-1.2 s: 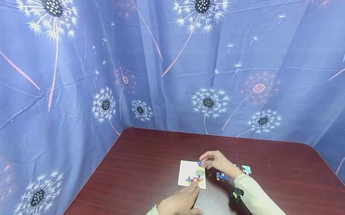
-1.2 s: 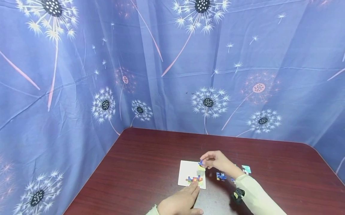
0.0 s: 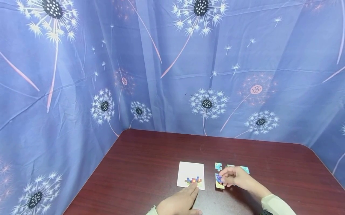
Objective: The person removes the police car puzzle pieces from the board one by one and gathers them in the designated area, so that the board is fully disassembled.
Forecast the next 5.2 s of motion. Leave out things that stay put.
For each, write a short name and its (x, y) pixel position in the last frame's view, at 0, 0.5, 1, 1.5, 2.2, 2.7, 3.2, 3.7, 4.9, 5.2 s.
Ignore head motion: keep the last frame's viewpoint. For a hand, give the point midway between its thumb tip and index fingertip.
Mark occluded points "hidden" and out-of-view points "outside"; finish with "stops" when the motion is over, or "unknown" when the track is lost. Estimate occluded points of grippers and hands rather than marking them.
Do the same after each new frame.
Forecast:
yellow and blue corner puzzle piece: (219, 182) (221, 189) stops
right hand: (222, 178) (224, 184) (225, 186) (224, 187) (223, 186) (223, 183) (211, 173) (195, 170) (192, 180) (192, 180)

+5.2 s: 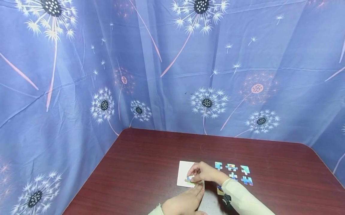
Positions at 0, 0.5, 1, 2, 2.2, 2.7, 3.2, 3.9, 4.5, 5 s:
blue, red and yellow edge puzzle piece: (190, 180) (189, 180) (190, 179) (196, 170) (200, 169) (213, 173) (225, 178) (235, 190) stops
right hand: (192, 179) (192, 179) (192, 176) (198, 168) (201, 167) (214, 168) (226, 174) (237, 185) (238, 188) (237, 188)

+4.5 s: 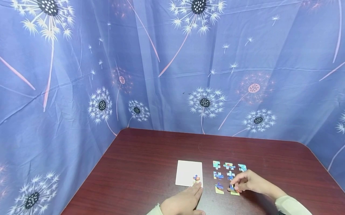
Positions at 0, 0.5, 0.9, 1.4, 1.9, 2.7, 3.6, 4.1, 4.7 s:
left hand: (206, 202) (206, 201) (206, 202) (206, 202) (206, 202) (198, 185) (185, 174) (182, 174) unknown
right hand: (236, 187) (235, 187) (234, 187) (233, 185) (232, 183) (221, 173) (200, 175) (199, 179) (200, 180)

